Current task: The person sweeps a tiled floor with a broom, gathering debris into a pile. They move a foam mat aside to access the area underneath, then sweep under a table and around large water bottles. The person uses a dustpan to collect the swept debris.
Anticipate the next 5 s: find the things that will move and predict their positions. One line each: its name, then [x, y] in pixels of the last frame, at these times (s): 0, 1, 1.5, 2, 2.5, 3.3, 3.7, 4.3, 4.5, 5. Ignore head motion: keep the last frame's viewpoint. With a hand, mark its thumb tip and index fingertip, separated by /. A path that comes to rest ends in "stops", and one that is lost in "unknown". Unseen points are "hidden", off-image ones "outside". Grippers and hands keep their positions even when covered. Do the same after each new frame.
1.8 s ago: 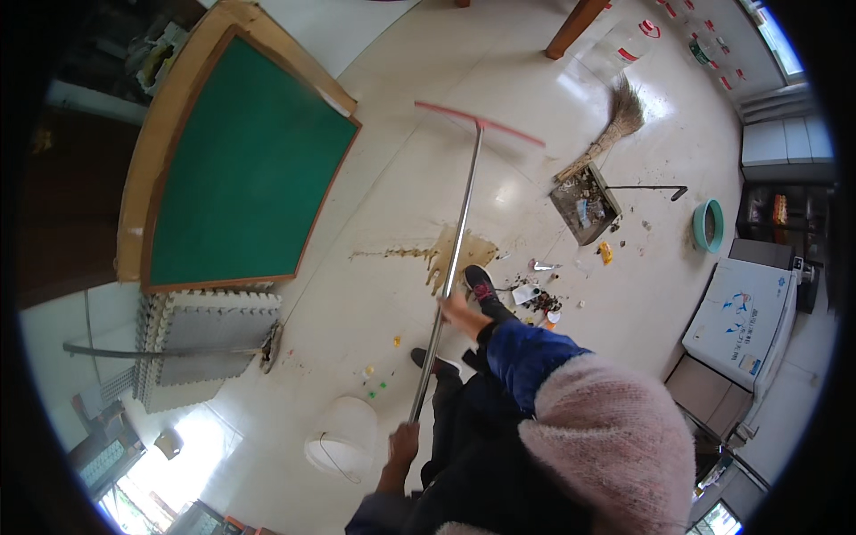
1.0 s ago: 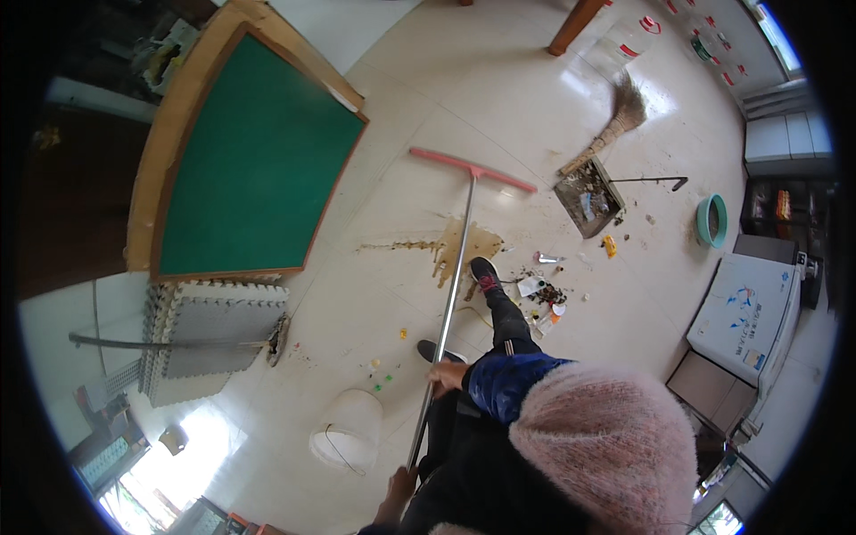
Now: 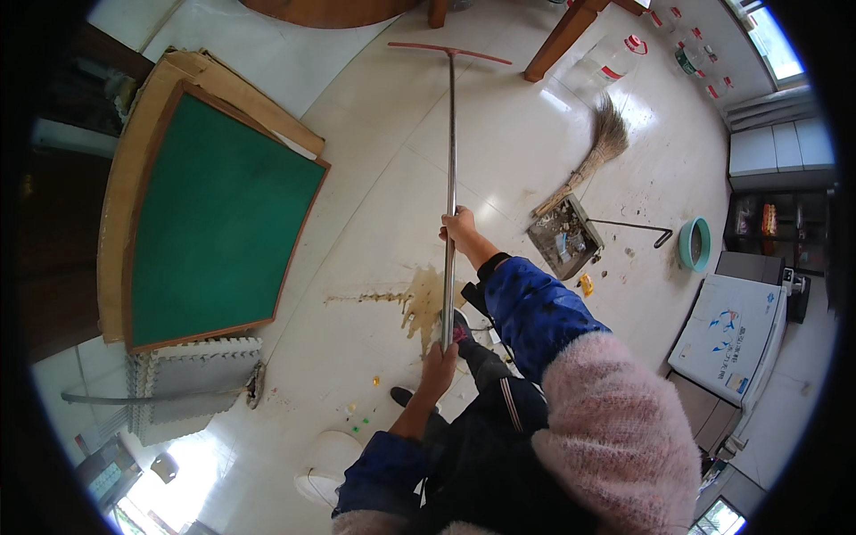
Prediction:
pink floor squeegee with metal handle: [452, 160] [421, 358] [319, 482] [225, 508] [177, 429] [121, 403] stops
green chalkboard with wooden frame: [221, 225] [221, 225] [221, 225] [221, 225] [221, 225] [221, 225] [223, 246] [255, 238] [265, 252] [279, 261]
flat cardboard box: [128, 174] [128, 174] [128, 174] [128, 174] [128, 174] [155, 208] [150, 204] [177, 200] [176, 203] [181, 187]
left hand: [452, 348]/[448, 356] outside outside outside [131, 436]/[137, 441] [148, 247]/[141, 249] [140, 235]/[144, 240] [167, 255]/[175, 253] [173, 278]/[171, 259] [172, 282]/[172, 271]
right hand: [444, 218]/[447, 216] [390, 462]/[391, 462] [314, 480]/[315, 484] [273, 430]/[277, 432] [259, 288]/[260, 296] [200, 179]/[205, 179] [176, 197]/[166, 192] [199, 239]/[204, 240] [205, 252]/[208, 252] [220, 275]/[221, 272]

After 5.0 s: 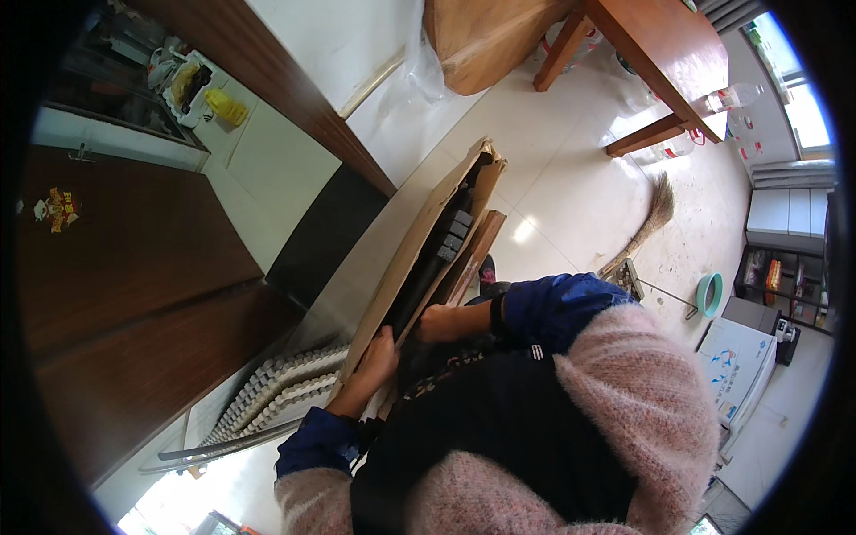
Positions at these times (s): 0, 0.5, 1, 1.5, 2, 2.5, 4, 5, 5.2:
green chalkboard with wooden frame: [441, 308] [475, 257] [517, 188] [533, 162] [549, 131] [555, 99] [569, 69] [569, 60] [574, 58]
flat cardboard box: [419, 267] [473, 217] [515, 140] [550, 92] [539, 74] [538, 39] [552, 44] stops
left hand: [393, 349]/[389, 338] [447, 311]/[441, 299] [479, 221]/[471, 208] [537, 165]/[518, 146] [524, 127]/[509, 113] [521, 76]/[514, 64] [553, 118]/[542, 101] [527, 113]/[516, 97] [535, 108]/[526, 92]
right hand: [435, 336]/[433, 332] [488, 277]/[487, 274] [529, 190]/[524, 187] [552, 165]/[548, 165] [570, 125]/[567, 122] [578, 100]/[575, 96] [583, 59]/[575, 50] [585, 39]/[584, 38] [587, 43]/[586, 35]

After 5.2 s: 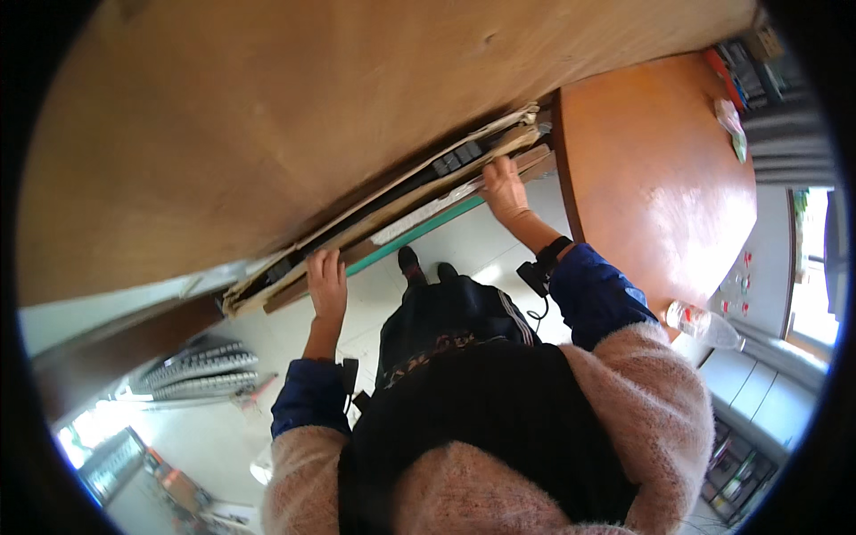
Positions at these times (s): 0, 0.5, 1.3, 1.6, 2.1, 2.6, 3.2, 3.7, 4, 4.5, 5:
pink floor squeegee with metal handle: [187, 404] [187, 404] [187, 404] [187, 404] [187, 404] [189, 396] [187, 405] [187, 399] [200, 431] [224, 451] [304, 422]
green chalkboard with wooden frame: [415, 225] [412, 227] [371, 255] stops
left hand: [349, 266]/[339, 252] [321, 303]/[301, 303] [333, 383]/[323, 381] [309, 391]/[303, 388] [255, 405]/[252, 402] [249, 436]/[246, 433] [259, 457]/[256, 454] [236, 453]/[233, 450] [201, 464]/[194, 463] [233, 459]/[227, 453] [275, 458]/[267, 453]
right hand: [487, 182]/[488, 173] [505, 184]/[509, 177] [373, 280]/[372, 275] [297, 303]/[297, 298] [208, 381]/[207, 378] [187, 389]/[184, 375] [200, 386]/[197, 369] [183, 388]/[184, 383] [206, 427]/[209, 424] [246, 442]/[248, 439] [324, 388]/[326, 382]

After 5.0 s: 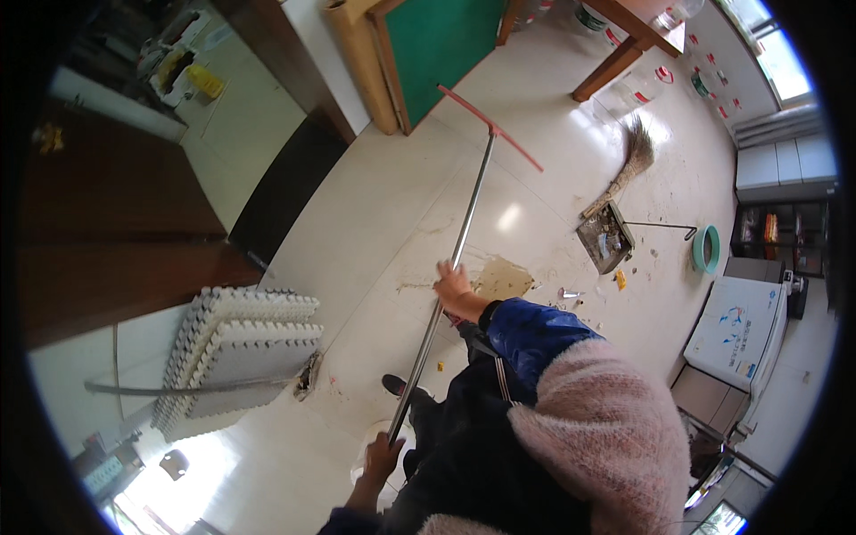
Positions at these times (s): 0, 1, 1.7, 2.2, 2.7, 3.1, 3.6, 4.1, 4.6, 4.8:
pink floor squeegee with metal handle: [464, 234] [448, 283] [454, 306] [523, 189] [490, 236] [455, 305] [444, 258] [467, 340] [427, 286] [411, 258]
left hand: [406, 441]/[389, 443] [404, 468]/[398, 467] [403, 492]/[401, 499] [511, 327]/[509, 336] [476, 419]/[472, 424] [464, 503]/[459, 506] [484, 428]/[494, 440] [503, 516]/[507, 520] [507, 448]/[515, 454] [506, 388]/[518, 395]
right hand: [442, 292]/[441, 284] [422, 389]/[421, 382] [423, 393]/[422, 395] [511, 230]/[512, 236] [476, 317]/[481, 324] [449, 406]/[449, 409] [455, 327]/[458, 330] [486, 443]/[485, 439] [457, 365]/[464, 360] [440, 310]/[448, 309]

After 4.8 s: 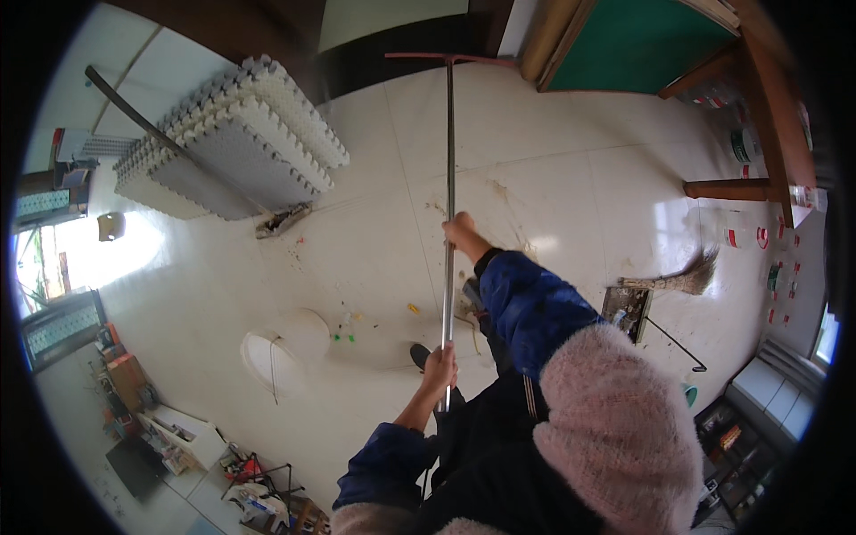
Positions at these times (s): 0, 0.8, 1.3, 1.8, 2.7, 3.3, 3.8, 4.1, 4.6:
pink floor squeegee with metal handle: [451, 167] [440, 288] [445, 254] [446, 226] [487, 258] [567, 228] [440, 294] [397, 324] [407, 311]
left hand: [445, 347]/[449, 364] [405, 476]/[403, 485] [426, 439]/[420, 448] [425, 431]/[419, 440] [381, 449]/[370, 456] [457, 356]/[446, 364] [335, 447]/[334, 451] [309, 479]/[308, 487] [308, 482]/[305, 489]
right hand: [441, 228]/[447, 234] [416, 381]/[421, 382] [427, 337]/[435, 342] [428, 324]/[433, 328] [419, 358]/[422, 361] [520, 269]/[517, 275] [389, 355]/[393, 356] [353, 401]/[356, 399] [355, 384]/[359, 383]

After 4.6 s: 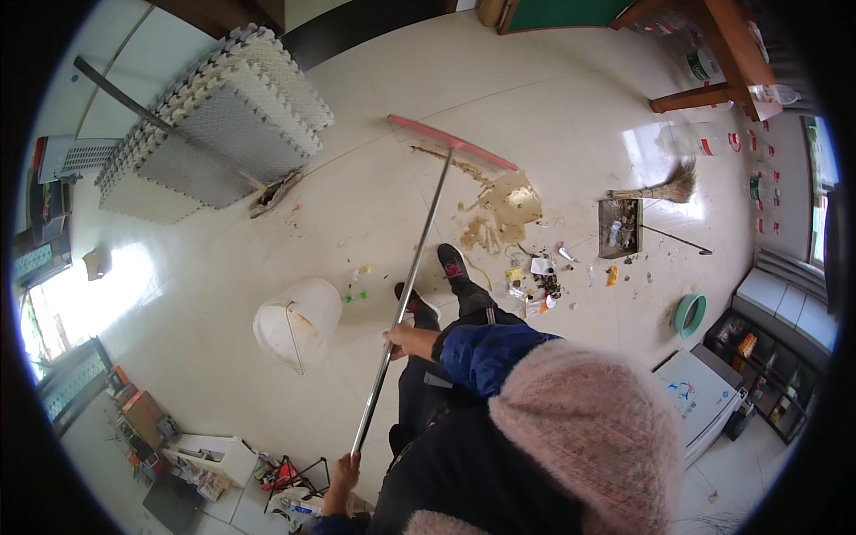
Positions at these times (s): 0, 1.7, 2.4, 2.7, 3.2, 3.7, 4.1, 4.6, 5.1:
pink floor squeegee with metal handle: [423, 243] [398, 316] [408, 172] [427, 260] [436, 303] [427, 168] [426, 159] [433, 274] [430, 150]
left hand: [354, 452]/[353, 462] [328, 473]/[326, 479] [434, 352]/[441, 364] [444, 452]/[449, 460] [442, 484]/[444, 492] [432, 364]/[435, 375] [440, 338]/[445, 352] [433, 479]/[437, 492] [447, 348]/[450, 355]
right hand: [382, 333]/[386, 332] [363, 374]/[363, 378] [419, 238]/[423, 244] [450, 373]/[446, 360] [438, 404]/[442, 400] [424, 247]/[430, 249] [431, 227]/[435, 232] [425, 395]/[429, 393] [432, 221]/[437, 224]

